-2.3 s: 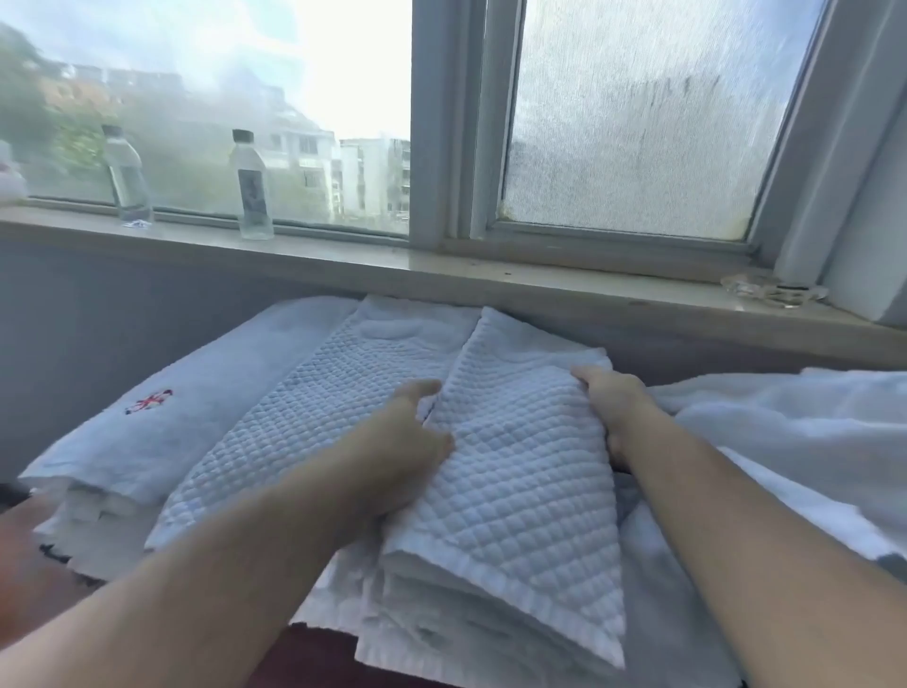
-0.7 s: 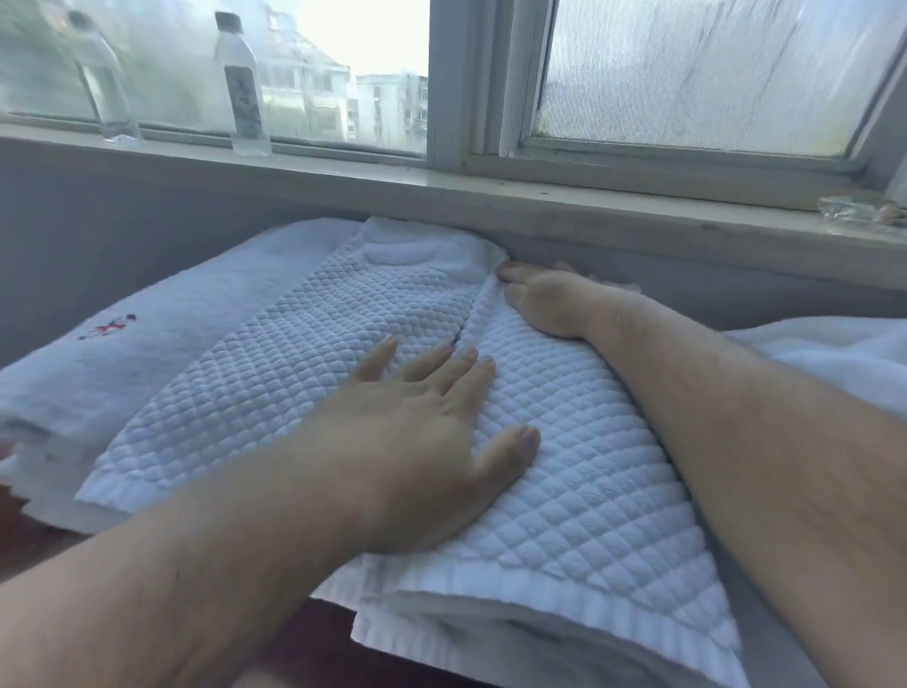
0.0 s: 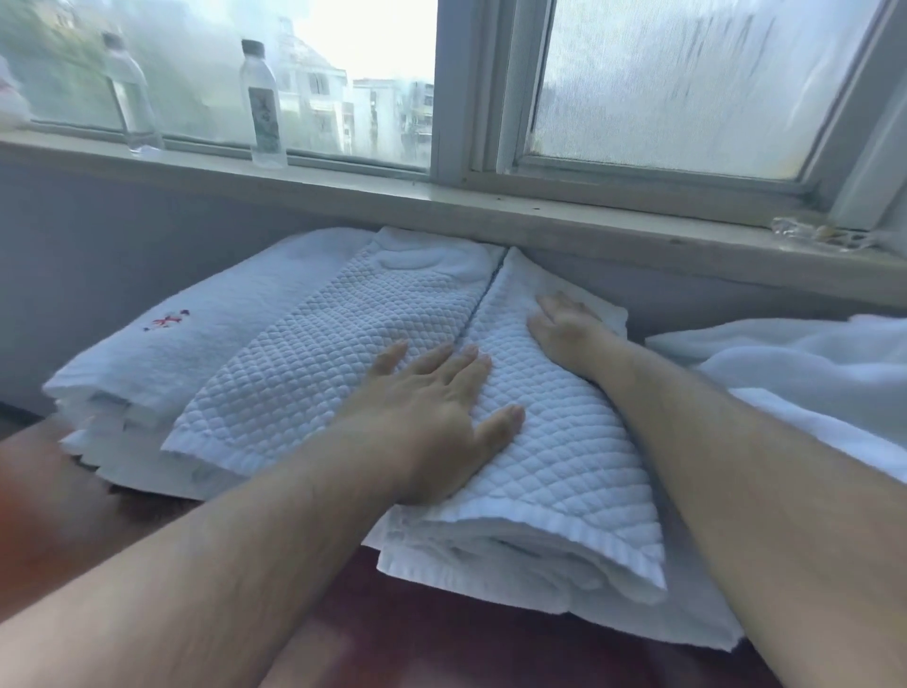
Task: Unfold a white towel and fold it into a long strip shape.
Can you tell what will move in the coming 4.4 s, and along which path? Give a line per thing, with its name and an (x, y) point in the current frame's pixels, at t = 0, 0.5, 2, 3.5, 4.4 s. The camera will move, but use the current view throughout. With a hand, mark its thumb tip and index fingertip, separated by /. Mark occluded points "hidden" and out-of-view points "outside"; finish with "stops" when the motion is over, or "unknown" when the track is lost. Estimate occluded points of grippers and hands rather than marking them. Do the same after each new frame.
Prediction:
white towel with purple flower emblem: (794, 433) (794, 433) (814, 565) outside outside
left hand: (520, 405)/(489, 349) (552, 531)/(490, 416) (788, 664)/(770, 682) outside (830, 655)/(752, 524)
right hand: (532, 309)/(532, 302) (647, 515)/(631, 440) outside/(906, 533) outside outside

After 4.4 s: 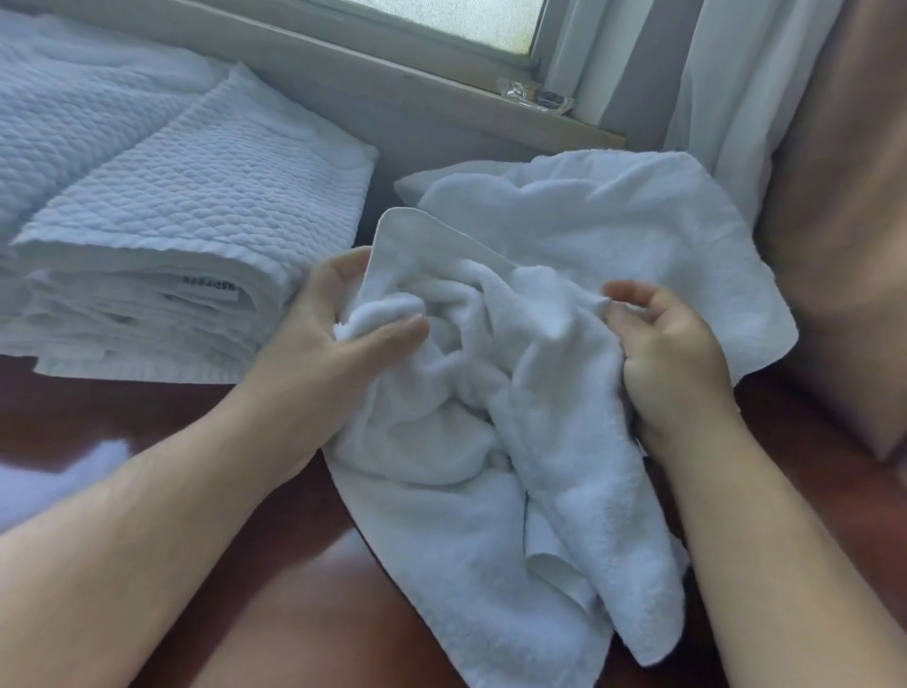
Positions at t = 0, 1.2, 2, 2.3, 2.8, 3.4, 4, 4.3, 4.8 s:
white towel with purple flower emblem: (503, 418) (620, 321) (523, 622) (603, 633) (470, 424) (462, 541) (527, 651) outside outside
left hand: (422, 322)/(396, 259) (174, 267)/(88, 67) (377, 659)/(352, 480) outside/(471, 478) (380, 374)/(400, 298) (370, 535)/(348, 357) (414, 422)/(321, 9) (444, 345)/(448, 337) (358, 316)/(369, 334)
right hand: (600, 291)/(591, 295) outside/(891, 70) outside (731, 128)/(563, 227) (651, 231)/(601, 273) (691, 247)/(637, 307) (612, 249)/(592, 43) (708, 156)/(605, 105) (571, 403)/(534, 374)

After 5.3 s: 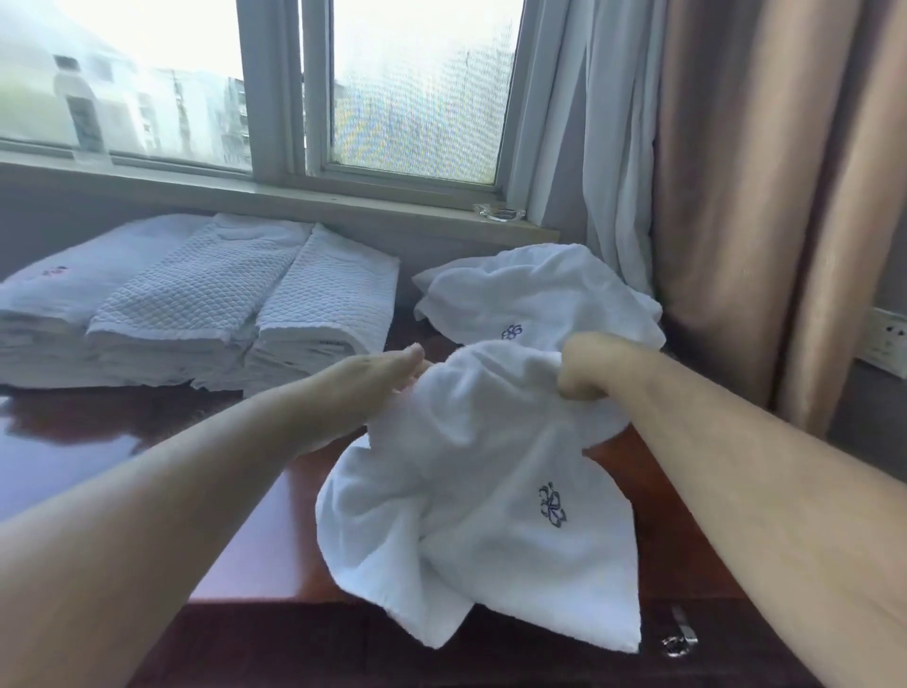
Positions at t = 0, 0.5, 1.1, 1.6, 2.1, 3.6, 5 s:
white towel with purple flower emblem: (482, 482) (484, 508) (461, 518) (425, 503) (417, 499) (427, 521) (346, 533)
left hand: (432, 360)/(447, 385) (439, 461)/(410, 477) (325, 451)/(321, 417) (286, 401)/(263, 422) (301, 455)/(330, 418) (357, 442)/(377, 424) (186, 468)/(211, 426)
right hand: (561, 380)/(570, 378) (493, 467)/(511, 433) (401, 418)/(422, 448) (395, 437)/(382, 421) (364, 381)/(369, 403) (388, 427)/(410, 400) (339, 445)/(349, 404)

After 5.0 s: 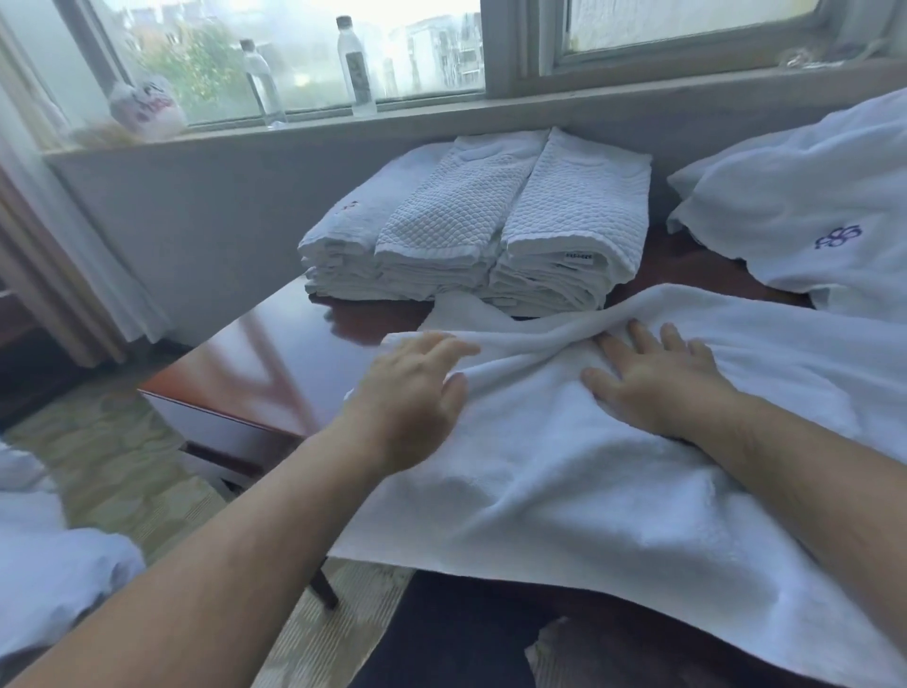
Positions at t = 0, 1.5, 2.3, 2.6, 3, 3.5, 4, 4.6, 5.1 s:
white towel with purple flower emblem: (595, 461) (628, 472) (615, 468) (613, 477) (698, 521) (706, 523) (693, 508) (731, 543) (732, 535)
left hand: (454, 371)/(470, 336) (539, 349)/(529, 316) (526, 350)/(523, 348) (545, 369)/(532, 333) (838, 420)/(838, 382) (799, 448)/(837, 429) (772, 407)/(790, 383) (894, 442)/(774, 388) (859, 442)/(790, 399)
right hand: (586, 369)/(594, 327) (744, 371)/(751, 358) (771, 387)/(773, 388) (735, 382)/(772, 322) outside outside outside outside outside

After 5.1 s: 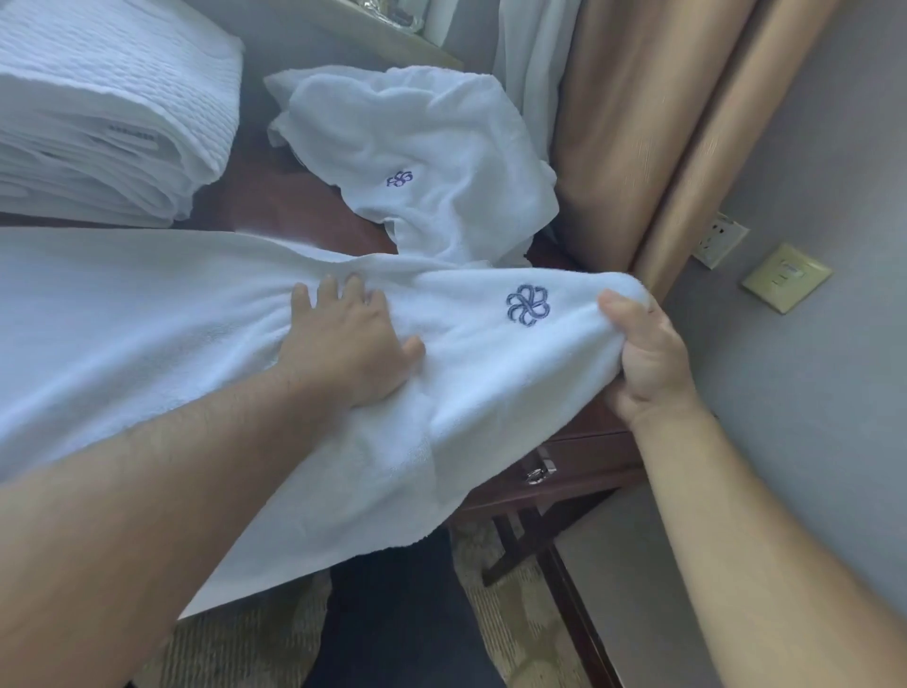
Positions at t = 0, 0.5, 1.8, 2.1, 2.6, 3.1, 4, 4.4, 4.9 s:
white towel with purple flower emblem: (333, 433) (336, 433) (356, 388) (354, 389) (329, 394) (346, 391) (374, 399) (396, 427) (396, 451)
left hand: (410, 335)/(372, 309) (406, 335)/(375, 305) (363, 261)/(364, 254) (340, 268)/(340, 278) (353, 275)/(349, 274) (359, 230)/(360, 239) (403, 282)/(395, 285) (475, 346)/(446, 339) (453, 334)/(450, 349)
right hand: (593, 296)/(581, 288) (545, 310)/(578, 345) (497, 254)/(505, 274) (497, 280)/(486, 282) (488, 262)/(472, 265) (482, 244)/(476, 251) (534, 281)/(533, 307) (581, 304)/(592, 292) (573, 312)/(588, 290)

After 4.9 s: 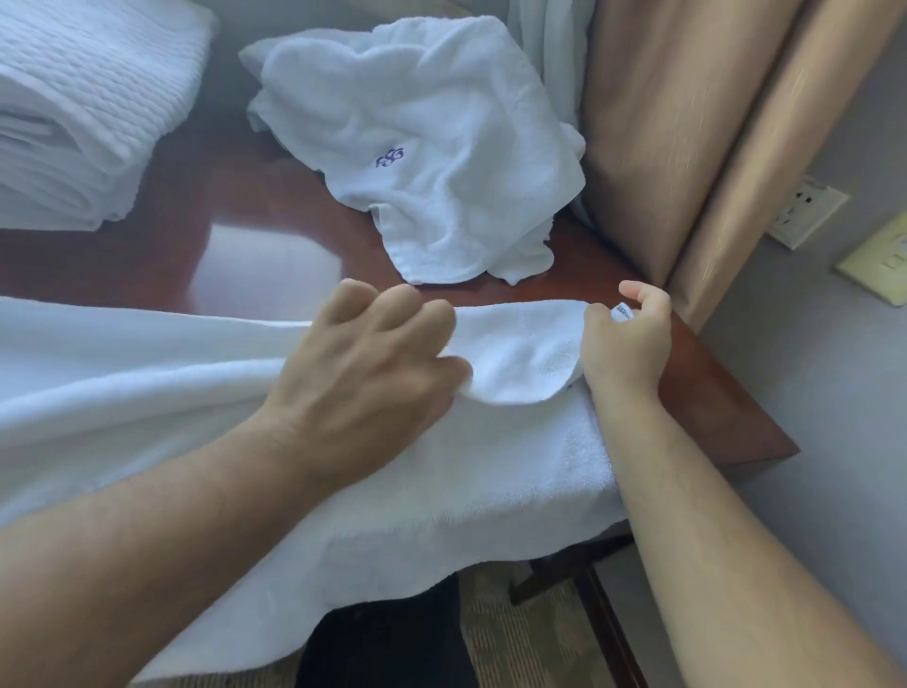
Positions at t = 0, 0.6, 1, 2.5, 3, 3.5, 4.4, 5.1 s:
white towel with purple flower emblem: (361, 496) (351, 502) (345, 473) (260, 381) (205, 376) (132, 405) (121, 483) (120, 466)
left hand: (423, 354)/(420, 373) (454, 409)/(440, 418) (358, 391)/(361, 353) outside outside outside outside outside
right hand: (601, 313)/(621, 284) (594, 323)/(577, 292) (476, 327)/(517, 304) outside outside/(14, 345) outside outside outside

